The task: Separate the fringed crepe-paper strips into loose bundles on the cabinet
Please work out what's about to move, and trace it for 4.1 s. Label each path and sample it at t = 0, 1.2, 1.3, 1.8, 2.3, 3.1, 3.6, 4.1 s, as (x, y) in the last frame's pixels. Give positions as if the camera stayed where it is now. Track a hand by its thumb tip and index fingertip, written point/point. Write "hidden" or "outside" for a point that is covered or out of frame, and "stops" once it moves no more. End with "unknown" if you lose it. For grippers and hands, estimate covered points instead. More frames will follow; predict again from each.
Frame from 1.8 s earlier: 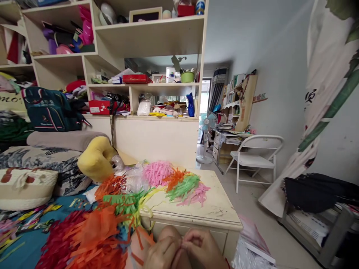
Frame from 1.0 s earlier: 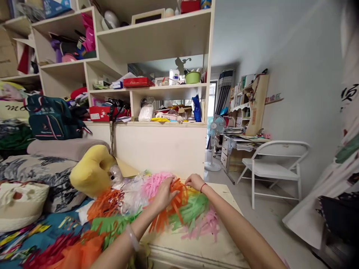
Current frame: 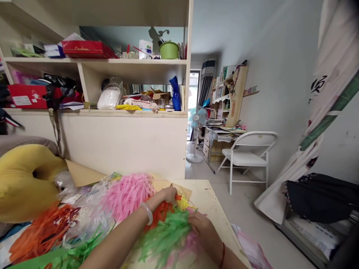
small orange fringed paper bundle: (164, 210) (162, 203) stops
light green fringed paper bundle: (168, 232) (175, 224) (173, 220) stops
left hand: (179, 199)/(178, 197) (169, 178)/(169, 170) (134, 190)/(138, 178) outside unknown
right hand: (190, 223)/(184, 227) (192, 227)/(184, 217) (189, 223)/(183, 219) outside outside outside (46, 255)/(54, 243) outside

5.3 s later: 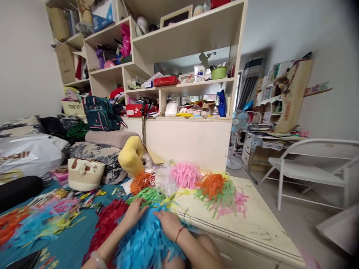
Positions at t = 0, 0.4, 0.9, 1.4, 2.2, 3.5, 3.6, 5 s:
large blue fringed paper stack: (147, 239) (147, 238) (145, 227) (141, 231) (145, 239) (149, 266) stops
blue fringed paper sheet: hidden hidden (153, 194) (154, 199) (154, 207) (215, 211) (229, 235) outside
left hand: (150, 207)/(148, 206) (149, 210)/(146, 214) (150, 195)/(143, 203) (154, 197)/(142, 203) (149, 211)/(151, 209) (188, 209)/(180, 179) (211, 214)/(208, 199) outside
right hand: (155, 220)/(154, 214) (160, 216)/(161, 216) (150, 213)/(148, 202) (153, 210)/(151, 208) (162, 202)/(160, 204) (229, 193)/(229, 199) (250, 208)/(244, 214) outside

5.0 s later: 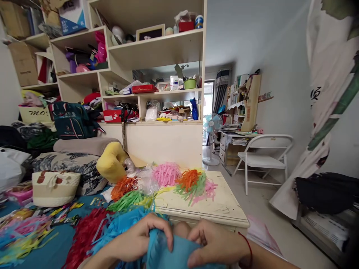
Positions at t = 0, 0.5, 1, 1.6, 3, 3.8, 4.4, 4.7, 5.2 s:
blue fringed paper sheet: (174, 253) (188, 249) (192, 259) (194, 267) (194, 256) (193, 260) outside (180, 266) (195, 256)
left hand: (173, 243)/(172, 256) (181, 253)/(182, 248) (177, 253)/(171, 253) outside (177, 260)/(168, 264) (175, 256)/(181, 256) (168, 267)/outside outside/(191, 255) (182, 254)/(192, 254)
right hand: (189, 267)/(188, 257) (196, 260)/(196, 252) (215, 261)/(207, 258) (225, 268)/outside (209, 252)/(219, 266) (213, 260)/(205, 262) outside outside (213, 258)/(196, 255)

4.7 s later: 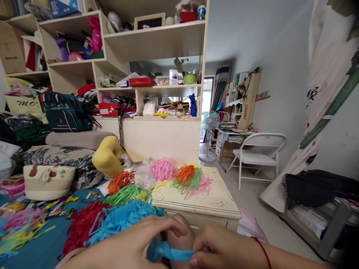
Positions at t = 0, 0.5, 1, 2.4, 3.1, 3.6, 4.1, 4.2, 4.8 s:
blue fringed paper sheet: (177, 253) (191, 244) (196, 265) (163, 221) hidden hidden (135, 204) (137, 204) (151, 210)
left hand: outside/(187, 244) (180, 242)/(189, 242) outside (165, 214)/(168, 211) unknown
right hand: (191, 267)/outside (208, 246)/(192, 244) outside (165, 213)/(167, 226) unknown

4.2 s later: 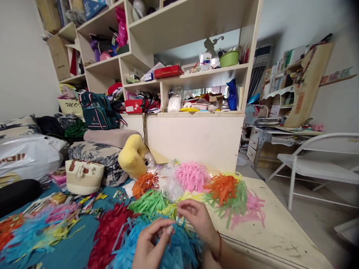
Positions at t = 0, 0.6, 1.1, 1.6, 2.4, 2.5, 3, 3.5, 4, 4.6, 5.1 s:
large blue fringed paper stack: (157, 241) (157, 241) (157, 241) (157, 241) (157, 241) (157, 241) (157, 241) (157, 241) (157, 241) (155, 261) (153, 261)
blue fringed paper sheet: (168, 245) (191, 266) outside outside outside outside outside outside (236, 229) (234, 203) (238, 201)
left hand: (174, 227)/(176, 226) (195, 258)/(200, 259) outside outside/(223, 268) outside outside outside outside (238, 237)/(238, 222) (139, 224)/(141, 224) (150, 220)/(147, 221)
right hand: (174, 205)/(173, 204) (202, 247)/(199, 249) (219, 263)/outside outside outside outside outside outside (258, 216)/(254, 220) (232, 187)/(231, 184) (154, 234)/(150, 234)

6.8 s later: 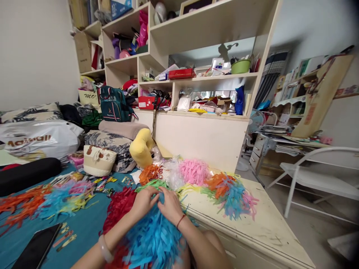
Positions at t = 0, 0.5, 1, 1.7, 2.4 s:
large blue fringed paper stack: (156, 235) (156, 252) stops
blue fringed paper sheet: (159, 199) (158, 181) (215, 236) outside outside
left hand: (157, 195)/(160, 197) (156, 179)/(153, 164) (203, 218)/(196, 226) outside outside
right hand: (157, 201)/(157, 190) (162, 165)/(159, 167) (230, 240)/(217, 200) outside outside

